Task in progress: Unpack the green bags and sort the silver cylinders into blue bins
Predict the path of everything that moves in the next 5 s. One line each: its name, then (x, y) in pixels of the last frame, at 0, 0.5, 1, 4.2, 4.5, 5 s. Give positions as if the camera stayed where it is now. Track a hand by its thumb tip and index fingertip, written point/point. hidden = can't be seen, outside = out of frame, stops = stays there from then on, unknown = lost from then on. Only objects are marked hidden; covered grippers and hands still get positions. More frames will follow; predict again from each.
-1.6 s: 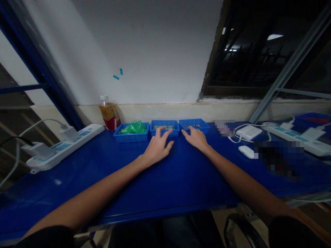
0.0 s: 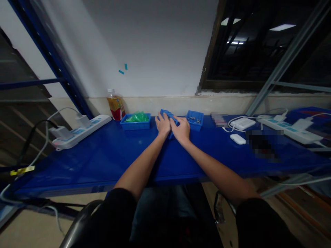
blue plastic bin: (169, 119) (157, 121) (165, 120) (156, 116) stops
blue plastic bin: (194, 121) (194, 121) (194, 121) (167, 110) (164, 112) (169, 108)
right hand: (171, 120)/(173, 117) (147, 130)/(147, 127) (160, 127)/(161, 124) (171, 125)/(169, 112) (169, 127)/(165, 115) (178, 121)/(175, 109)

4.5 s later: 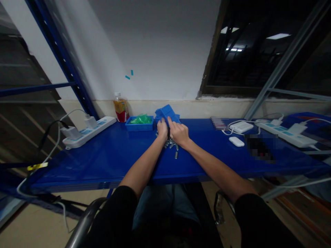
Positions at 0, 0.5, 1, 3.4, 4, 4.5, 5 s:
blue plastic bin: (167, 114) (172, 110) hidden (194, 121) stops
bunch of green bags: (141, 120) (141, 120) (141, 120) (143, 120) (144, 108) (169, 134) (171, 138)
left hand: (164, 117)/(166, 119) (171, 123)/(169, 123) (175, 126)/(174, 126) (149, 123)/(144, 121) (149, 108)/(146, 108) (174, 130)/(170, 120) (145, 125)/(139, 125)
right hand: (172, 128)/(168, 117) (181, 123)/(177, 111) unknown

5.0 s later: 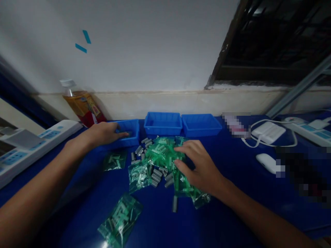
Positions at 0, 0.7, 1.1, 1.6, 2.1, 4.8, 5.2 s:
blue plastic bin: (201, 125) (201, 125) (201, 125) (201, 124) (200, 122) (202, 133) (202, 133)
blue plastic bin: (121, 134) (121, 134) (121, 134) (117, 126) (122, 123) (120, 131) (116, 129)
small green bag: (126, 130) (140, 123) hidden hidden hidden hidden hidden
left hand: (127, 135)/(119, 133) (138, 124)/(139, 121) (155, 139)/(155, 131) (143, 131)/(142, 119) (149, 132)/(147, 119) (114, 142)/(117, 139) (143, 135)/(143, 123)
right hand: (176, 160)/(172, 152) (178, 160)/(175, 155) (190, 144)/(187, 142) (178, 129)/(179, 123) (175, 131)/(179, 122) unknown

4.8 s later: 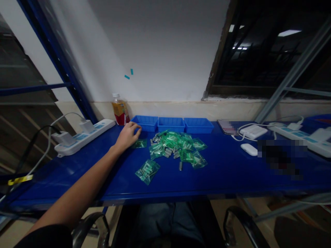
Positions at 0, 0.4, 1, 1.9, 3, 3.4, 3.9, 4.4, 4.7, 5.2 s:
silver cylinder: (180, 166) (180, 166) (180, 166) (180, 166) (180, 166) (181, 163) (173, 147) (167, 134) stops
left hand: (141, 129)/(142, 129) (159, 128)/(158, 120) (161, 126)/(162, 121) (153, 136)/(151, 136) (149, 139)/(150, 138) (185, 170)/(178, 160) (169, 145)/(167, 145) (165, 135)/(165, 137) (165, 138)/(166, 135) (165, 134)/(165, 135)

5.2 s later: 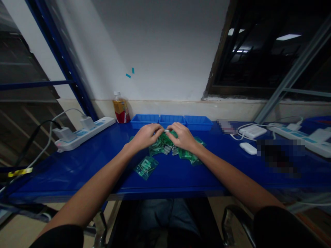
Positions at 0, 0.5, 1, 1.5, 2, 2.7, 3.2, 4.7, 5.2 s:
left hand: (164, 131)/(164, 132) (163, 131)/(164, 131) (163, 133)/(165, 129) (163, 132)/(164, 132) (163, 131)/(163, 132) (164, 133)/(163, 132) (163, 133)/(165, 130) (146, 121)/(144, 119) (156, 114)/(153, 114)

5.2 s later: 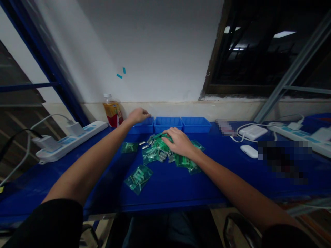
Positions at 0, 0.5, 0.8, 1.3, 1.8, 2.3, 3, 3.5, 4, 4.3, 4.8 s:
silver cylinder: hidden hidden hidden hidden (155, 139) (163, 121) (168, 124) (165, 119) stops
silver cylinder: hidden hidden hidden hidden hidden hidden hidden (151, 139) (164, 140) (165, 141) (169, 124)
left hand: (151, 117)/(149, 117) (170, 123)/(168, 123) (159, 123)/(161, 121) (150, 140)/(151, 140) (155, 141)/(155, 139) (147, 141)/(147, 140) (144, 144)/(143, 148) (151, 139)/(151, 142) (163, 140)/(164, 141) (162, 139)/(162, 144) (149, 138)/(146, 138)
right hand: (163, 138)/(163, 135) (164, 137)/(164, 135) (164, 137)/(164, 135) (161, 141)/(160, 136) (158, 141)/(159, 141) (163, 123)/(164, 124) (168, 128)/(169, 126) (159, 138)/(157, 132) (167, 143)/(167, 141) (166, 142)/(165, 141) (169, 125)/(170, 125)

